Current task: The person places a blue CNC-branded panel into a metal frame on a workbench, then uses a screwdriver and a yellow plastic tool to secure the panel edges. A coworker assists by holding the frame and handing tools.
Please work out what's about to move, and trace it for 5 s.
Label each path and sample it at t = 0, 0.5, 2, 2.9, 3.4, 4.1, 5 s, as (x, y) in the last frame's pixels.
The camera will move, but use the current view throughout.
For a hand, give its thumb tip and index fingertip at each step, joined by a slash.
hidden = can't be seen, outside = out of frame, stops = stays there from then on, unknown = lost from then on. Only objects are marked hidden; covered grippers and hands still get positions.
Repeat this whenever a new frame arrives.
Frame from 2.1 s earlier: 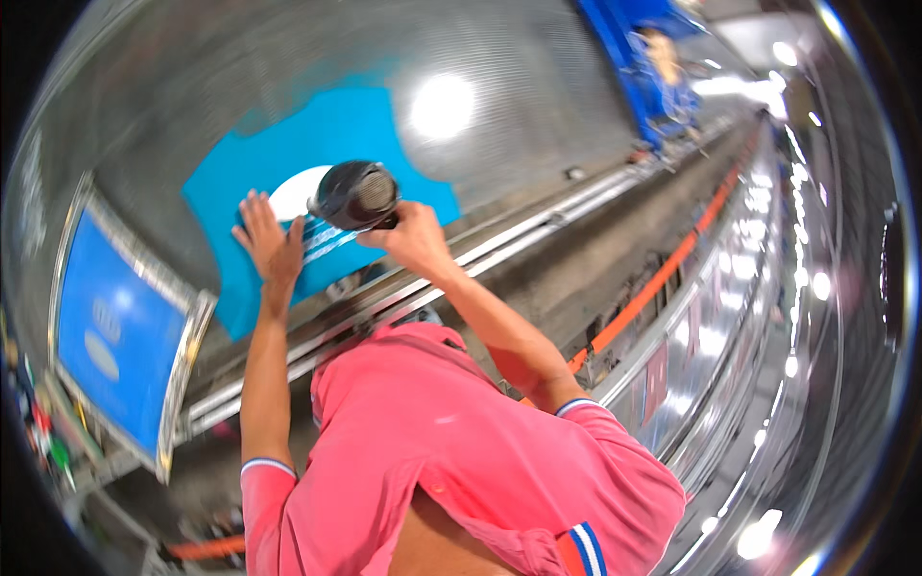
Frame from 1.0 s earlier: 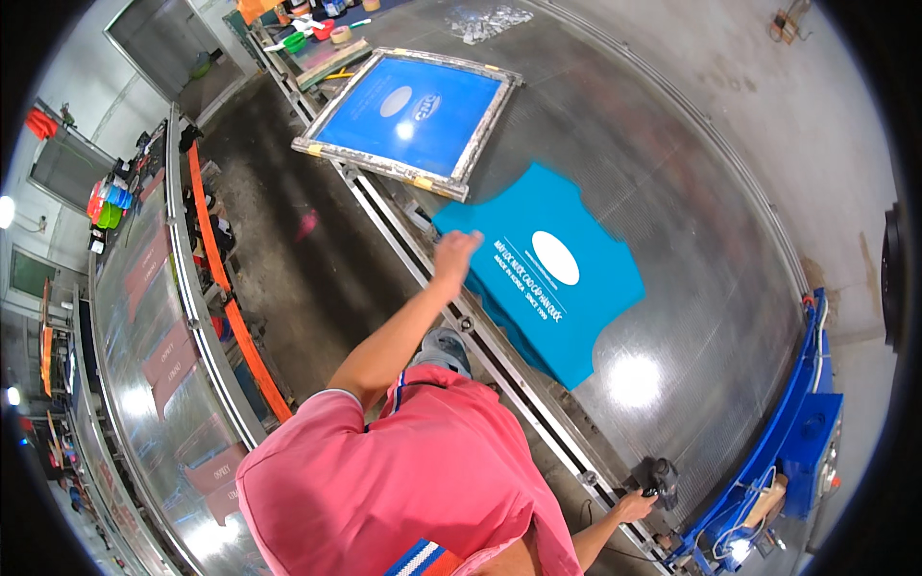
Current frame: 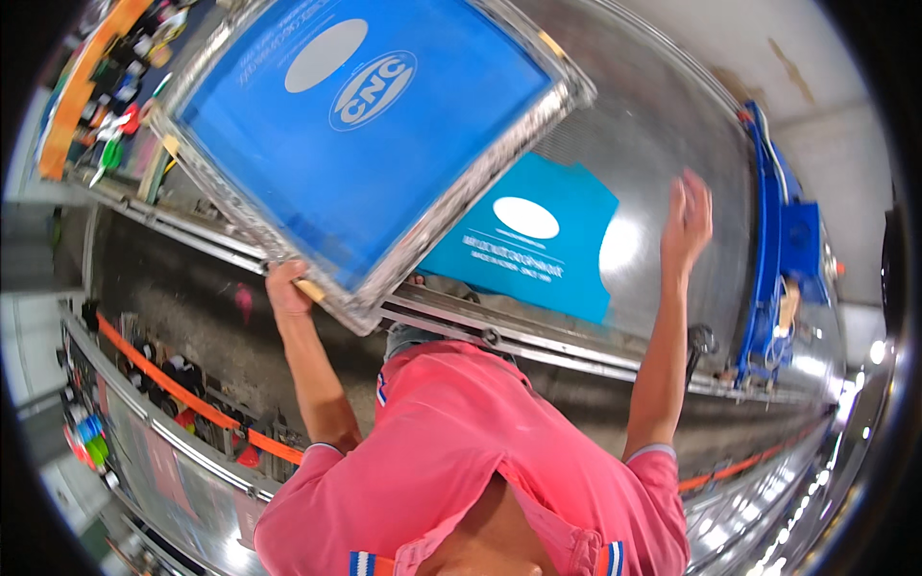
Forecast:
blue CNC printing screen in metal frame: (367, 122) (568, 201) (521, 189) (567, 197) (523, 216) (523, 204) (536, 199)
left hand: (296, 261)/(294, 246) (423, 205)/(411, 190) (388, 232)/(382, 202) (376, 223)/(369, 201) (452, 228)/(465, 196) (481, 224)/(490, 191) (470, 228)/(479, 194)
right hand: (677, 184)/(684, 173) (622, 269)/(626, 278) (612, 294)/(625, 288) (602, 295)/(621, 285) (594, 289)/(614, 268) (562, 258)/(574, 236) (557, 263)/(571, 243)

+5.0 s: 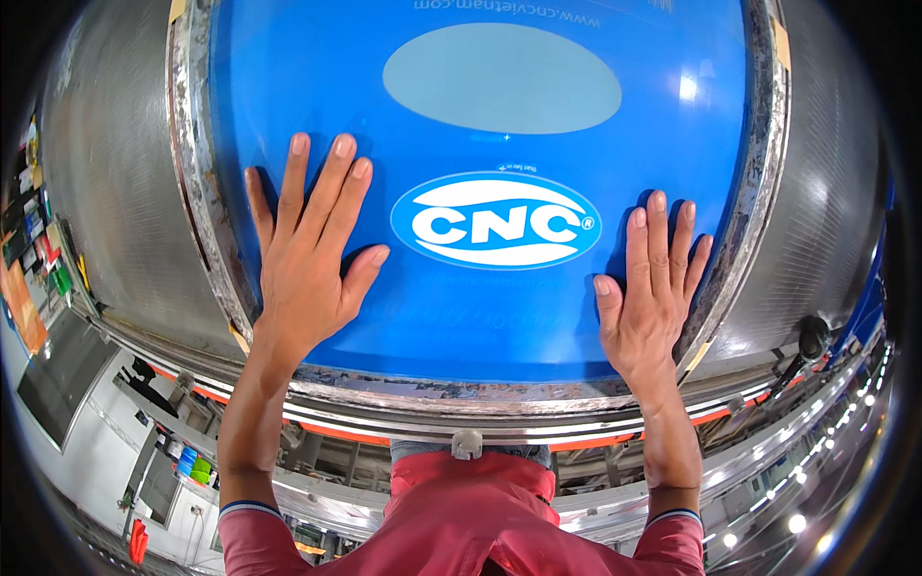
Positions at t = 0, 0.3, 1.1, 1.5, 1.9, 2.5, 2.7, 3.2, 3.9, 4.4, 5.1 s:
blue CNC printing screen in metal frame: (493, 187) (511, 168) (514, 210) (506, 219) (416, 248) (416, 241) (443, 224) (515, 179) (395, 177) stops
left hand: (379, 242)/(365, 162) (375, 247)/(361, 166) (384, 239)/(366, 153) (386, 239)/(367, 153) (400, 236)/(390, 154) (402, 238)/(389, 152) (398, 241)/(381, 157) (395, 246)/(383, 164) (380, 391)/(386, 362) (207, 417)/(217, 421) (239, 356)/(259, 353)
right hand: (600, 275)/(633, 208) (597, 278)/(627, 215) (605, 269)/(634, 203) (603, 273)/(636, 203) (614, 270)/(640, 198) (614, 268)/(640, 199) (607, 273)/(635, 205) (608, 275)/(630, 212) (673, 180)/(677, 157) (179, 250)/(197, 218) (92, 277)/(91, 265)

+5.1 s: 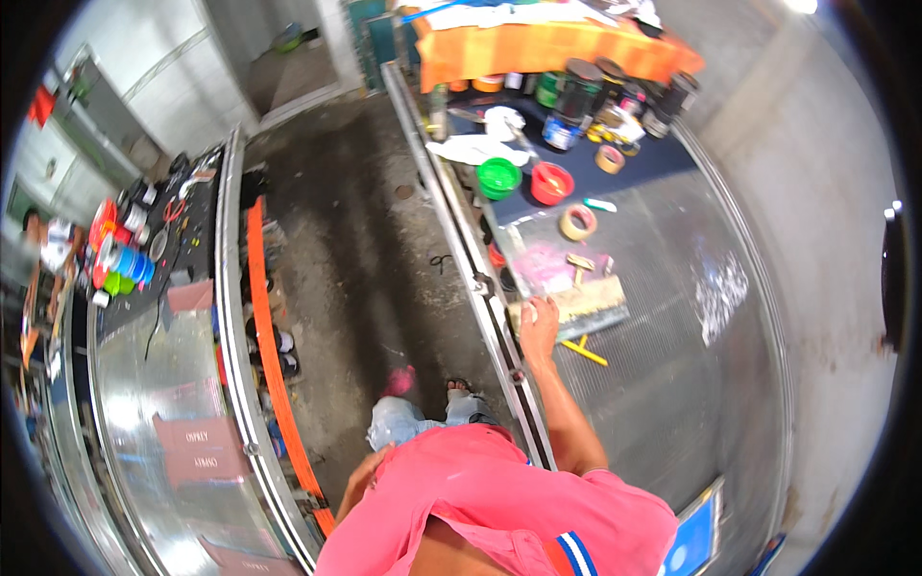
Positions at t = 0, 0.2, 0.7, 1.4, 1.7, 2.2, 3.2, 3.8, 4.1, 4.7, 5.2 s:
left hand: (397, 456)/(392, 463) (379, 429)/(380, 444) (375, 354)/(369, 362) (349, 344)/(341, 356) (329, 328)/(329, 336) (323, 311)/(322, 319) (319, 168)/(322, 177) (262, 156)/(263, 164) (258, 141)/(259, 149) (260, 111)/(256, 126) (224, 144)/(228, 149)
right hand: (526, 308)/(532, 301) (521, 302)/(538, 302) (533, 273)/(548, 276) (539, 258)/(548, 257) (545, 281)/(556, 287) (444, 238)/(453, 243) (388, 269)/(396, 278) (346, 161)/(348, 174) (330, 146)/(327, 157) (313, 80)/(318, 88) (233, 104)/(243, 111)

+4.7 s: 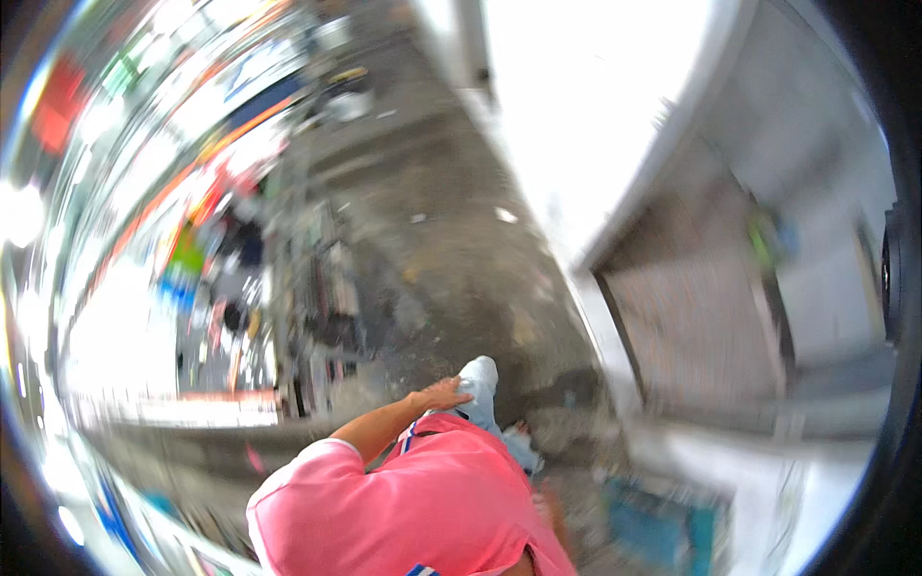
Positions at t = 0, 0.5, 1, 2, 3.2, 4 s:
left hand: (469, 394)/(459, 376) (418, 322)/(416, 329) (376, 269)/(374, 275) (328, 103)/(329, 107) (297, 54)/(297, 57) (273, 64)/(275, 68)
right hand: (558, 464)/(551, 464) (514, 294)/(513, 315) (445, 187)/(456, 199) (389, 85)/(398, 90) (350, 50)/(353, 50) (282, 59)/(285, 61)

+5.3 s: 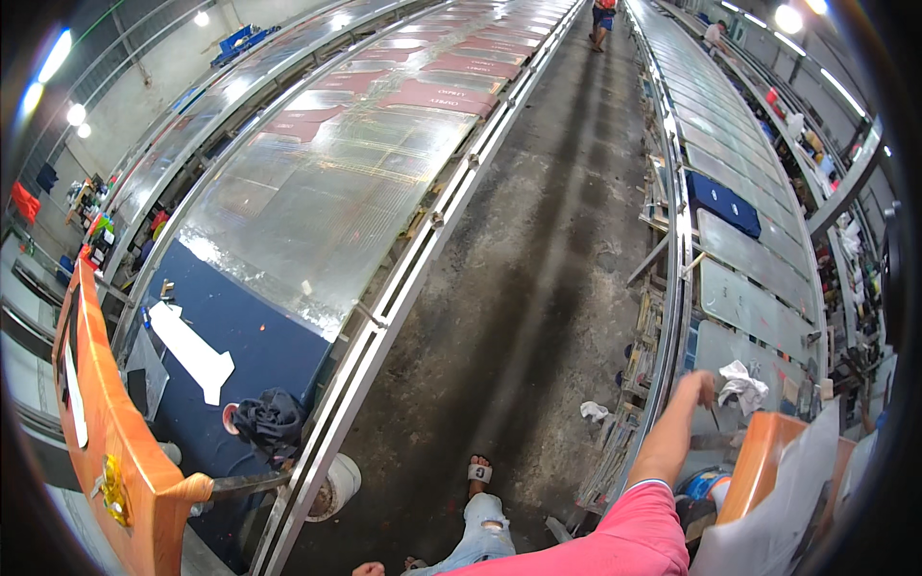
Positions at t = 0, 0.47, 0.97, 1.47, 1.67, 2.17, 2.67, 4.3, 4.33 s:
red-and-black-handled screwdriver: (712, 409) (565, 408) (373, 534) (241, 573) (187, 543) (128, 450) (87, 377) (93, 254) (95, 250)
left hand: (384, 563)/(383, 559) outside outside (200, 575)/(205, 571) (158, 534)/(161, 533) (53, 450)/(54, 446) unknown
right hand: (708, 396)/(703, 400) (552, 404)/(555, 406) (392, 565)/(401, 562) (237, 572)/outside (186, 545)/(194, 551) (125, 451)/(131, 457) (87, 375)/(92, 376) (94, 251)/(92, 254) (96, 248)/(95, 251)

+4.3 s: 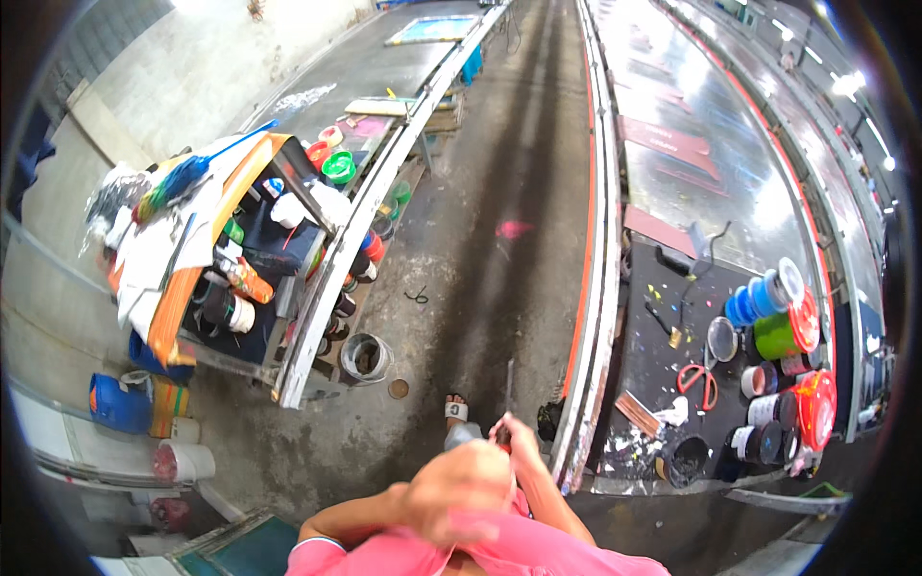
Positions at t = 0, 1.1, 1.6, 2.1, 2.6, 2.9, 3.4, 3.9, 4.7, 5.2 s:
blue CNC printing screen in metal frame: (435, 29) (435, 29) (435, 29) (435, 29) (456, 38) (457, 38) (457, 38) (458, 40) (458, 42) (458, 48)
red-and-black-handled screwdriver: (507, 420) hidden (535, 66) (514, 52) (496, 51) (495, 48) (496, 49) stops
left hand: (494, 535)/(500, 511) (519, 94)/(520, 99) (470, 50)/(471, 55) (451, 54)/(458, 67) (447, 48)/(460, 57) (446, 48)/(459, 58) (449, 45)/(461, 55) (449, 45)/(461, 57) (451, 44)/(461, 58) (450, 53)/(461, 64)
right hand: (507, 412)/(498, 425) (565, 191)/(562, 201) (534, 63)/(532, 68) (511, 50)/(516, 54) (494, 50)/(501, 52) (491, 47)/(498, 48) (492, 50)/(498, 48) (493, 51)/(499, 48) (491, 50)/(498, 51) (494, 53)/(500, 55)

